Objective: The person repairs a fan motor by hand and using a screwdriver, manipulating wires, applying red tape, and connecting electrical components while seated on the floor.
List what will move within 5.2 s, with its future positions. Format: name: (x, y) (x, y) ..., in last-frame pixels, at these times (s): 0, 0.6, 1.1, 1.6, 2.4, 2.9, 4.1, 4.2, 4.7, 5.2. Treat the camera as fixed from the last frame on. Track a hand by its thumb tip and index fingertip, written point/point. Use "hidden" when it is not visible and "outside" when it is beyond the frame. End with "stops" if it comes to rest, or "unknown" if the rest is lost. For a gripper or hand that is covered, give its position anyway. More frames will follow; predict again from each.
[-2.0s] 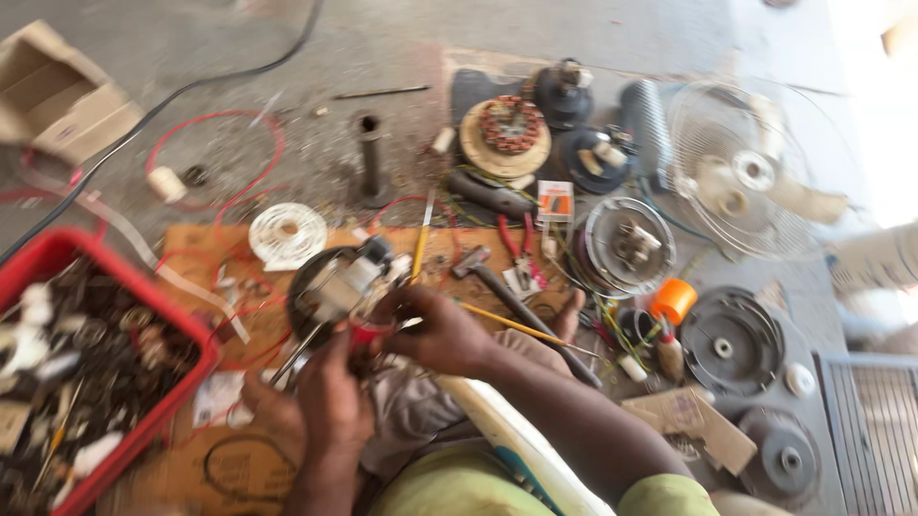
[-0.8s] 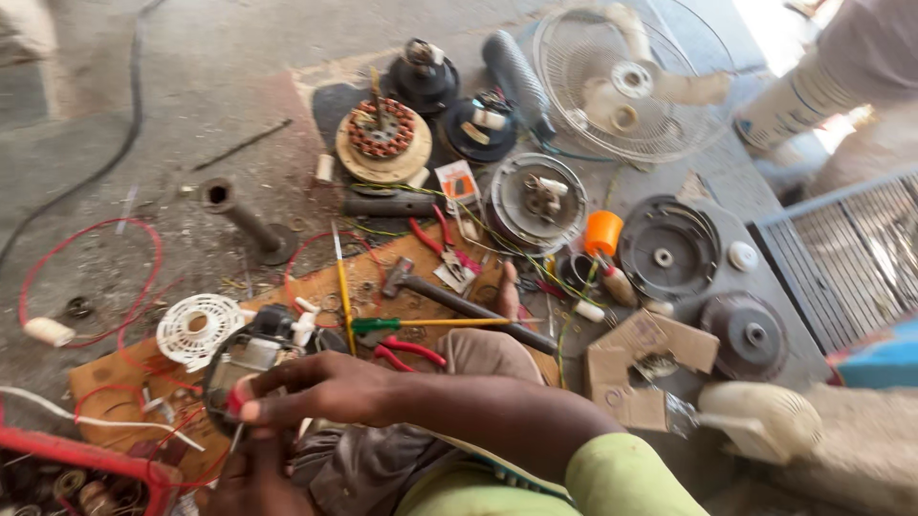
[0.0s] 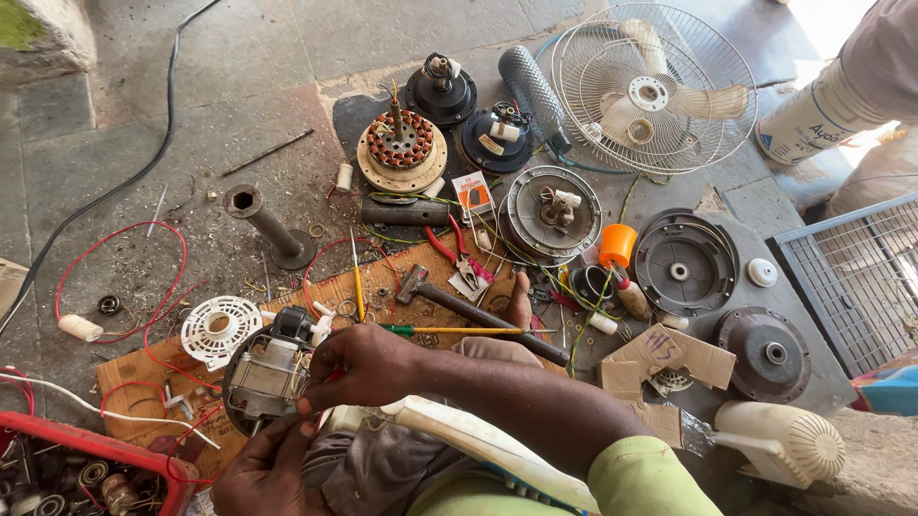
red electrical tape roll: (330, 381) hidden hidden hidden hidden (522, 395) stops
left hand: (309, 423)/(295, 407) (283, 405)/(285, 392) (289, 397)/(288, 378) (295, 354)/(300, 347) (317, 368)/(333, 364) (325, 369)/(332, 361) (349, 367)/(344, 363) (349, 366)/(345, 360) (348, 371)/(351, 358) (359, 369)/(359, 359)
right hand: (308, 410)/(322, 394) (300, 415)/(317, 398) (297, 402)/(309, 390) (298, 356)/(312, 350) (522, 388)/(517, 358) (376, 322)/(352, 305) (359, 356)/(357, 353) (362, 355)/(360, 352) (366, 351)/(362, 349) (374, 348)/(365, 345)

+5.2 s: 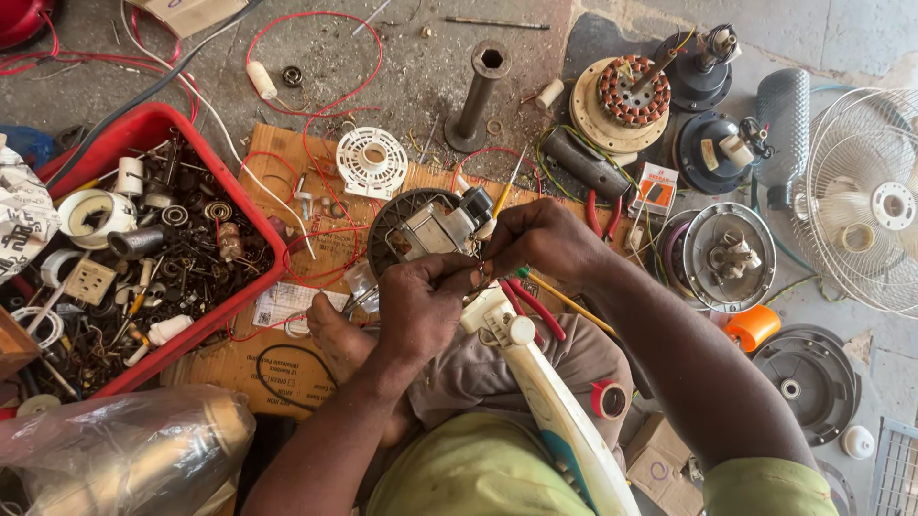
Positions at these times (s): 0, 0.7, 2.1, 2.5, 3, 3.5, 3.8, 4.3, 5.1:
left hand: (476, 275)/(478, 266) (467, 275)/(469, 269) (383, 264)/(392, 288) (376, 273)/(379, 290) (373, 260)/(372, 282) (381, 275)/(378, 282) (380, 261)/(373, 282) (380, 285)/(370, 268) (427, 254)/(428, 244)
right hand: (495, 265)/(488, 257) (492, 267)/(482, 265) (613, 281)/(612, 256) (607, 288)/(604, 265) (603, 295)/(600, 270) (595, 301)/(591, 278) (593, 303)/(590, 281) (586, 305)/(581, 283) (506, 280)/(511, 250)

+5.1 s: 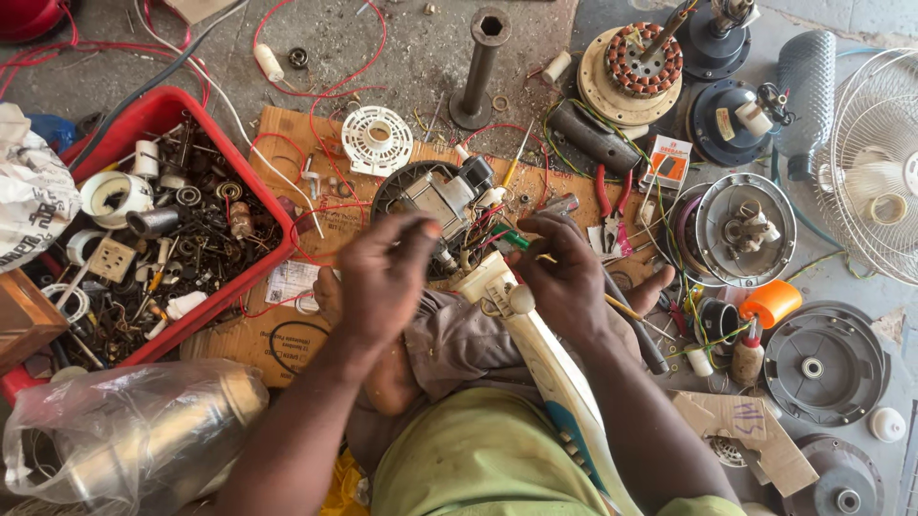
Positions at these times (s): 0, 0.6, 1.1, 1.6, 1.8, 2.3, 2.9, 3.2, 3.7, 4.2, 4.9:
bunch of thin motor wires: (483, 236) (480, 246) (476, 240) (475, 238) (474, 239) (467, 234) (465, 238) (462, 234) (480, 244) (489, 267) (492, 262)
left hand: (431, 230)/(432, 220) (473, 268)/(473, 245) (465, 249)/(463, 244) (461, 258)/(463, 245) (461, 255)/(463, 244) (456, 243)/(464, 237) (457, 258)/(457, 246) (454, 248)/(457, 241) (483, 266)/(485, 254) (499, 295)/(496, 288) (503, 298)/(505, 289)
right hand: (512, 257)/(517, 226) (502, 277)/(498, 253) (484, 258)/(477, 233) (475, 256)/(473, 248) (479, 253)/(475, 248) (490, 254)/(481, 243) (515, 246)/(508, 236) (483, 233)/(488, 228) (526, 272)/(524, 258) (515, 308)/(517, 296) (520, 290)/(531, 279)

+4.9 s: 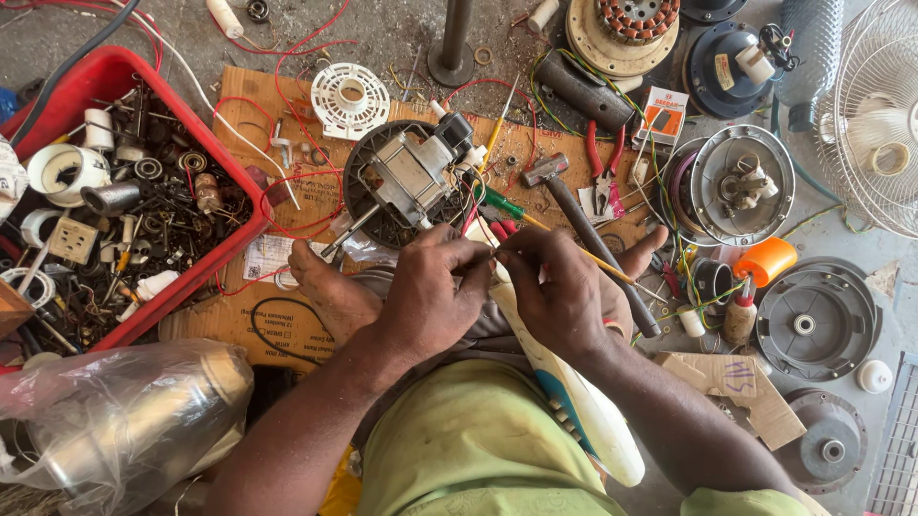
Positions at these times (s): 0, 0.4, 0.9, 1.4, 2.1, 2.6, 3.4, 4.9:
bunch of thin motor wires: (475, 226) (478, 216) (481, 206) stops
left hand: (489, 264)/(490, 255) (491, 238)/(495, 254) (491, 229)/(500, 228) (495, 231)/(502, 230) (496, 235)/(503, 228) (492, 235)/(499, 227) (491, 233)/(496, 224) (489, 229)/(496, 219)
right hand: (506, 255)/(517, 244) (505, 242)/(526, 230) (527, 238)/(528, 219) (500, 237)/(500, 226) (509, 240)/(515, 231) (510, 244)/(515, 233) (512, 229)/(508, 228) (502, 251)/(516, 235)

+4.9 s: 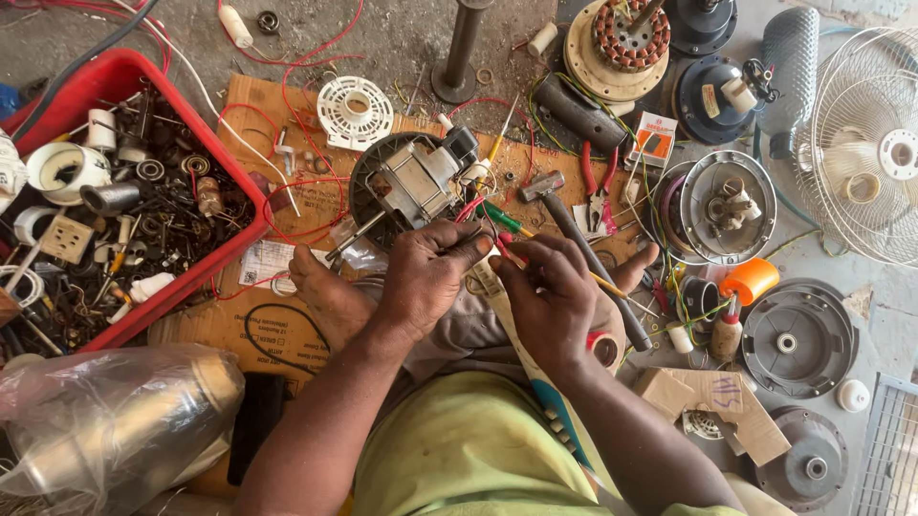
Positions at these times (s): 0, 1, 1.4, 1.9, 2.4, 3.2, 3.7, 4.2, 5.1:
bunch of thin motor wires: (479, 221) (476, 222) (475, 221) (463, 223) (463, 227) (463, 226) (459, 228) (463, 235) (423, 254)
left hand: (487, 242)/(494, 232) (482, 242)/(485, 236) (479, 239)/(483, 232) (436, 225)/(402, 192) (450, 257)/(459, 239) (458, 255)/(457, 245) (456, 266)/(456, 260) (410, 216)/(403, 181) (413, 262)/(418, 243)
right hand: (499, 264)/(513, 248) (499, 246)/(495, 244) (506, 250)/(503, 245) (492, 248)/(489, 256) (493, 232)/(490, 244) (509, 235)/(479, 243) (492, 235)/(484, 240) (483, 251)/(481, 251) (487, 285)/(481, 259)

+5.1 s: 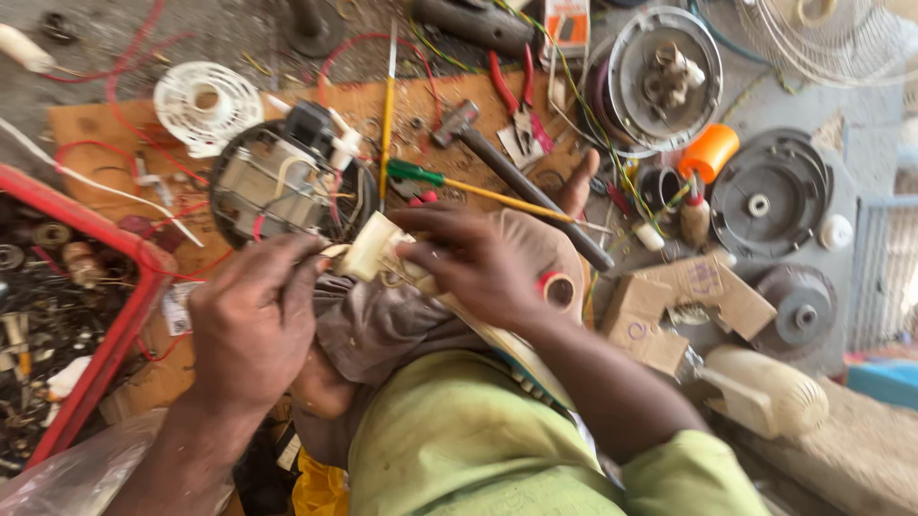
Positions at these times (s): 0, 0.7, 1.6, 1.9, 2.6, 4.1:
red electrical tape roll: (556, 288) (520, 234) (376, 243) (365, 249) (348, 238) (336, 227)
bunch of thin motor wires: (327, 247) (338, 248) (355, 205) (353, 208) (340, 201) hidden
left hand: (317, 260)/(312, 238) (333, 263)/(316, 234) (351, 228)/(348, 204) (344, 225)/(344, 217) (323, 231)/(327, 239) (344, 236)/(345, 243)
right hand: (412, 255)/(400, 226) (548, 266)/(540, 249) (419, 256)/(412, 249) (416, 263)/(410, 252) (377, 219)/(381, 206) (413, 190)/(401, 171)

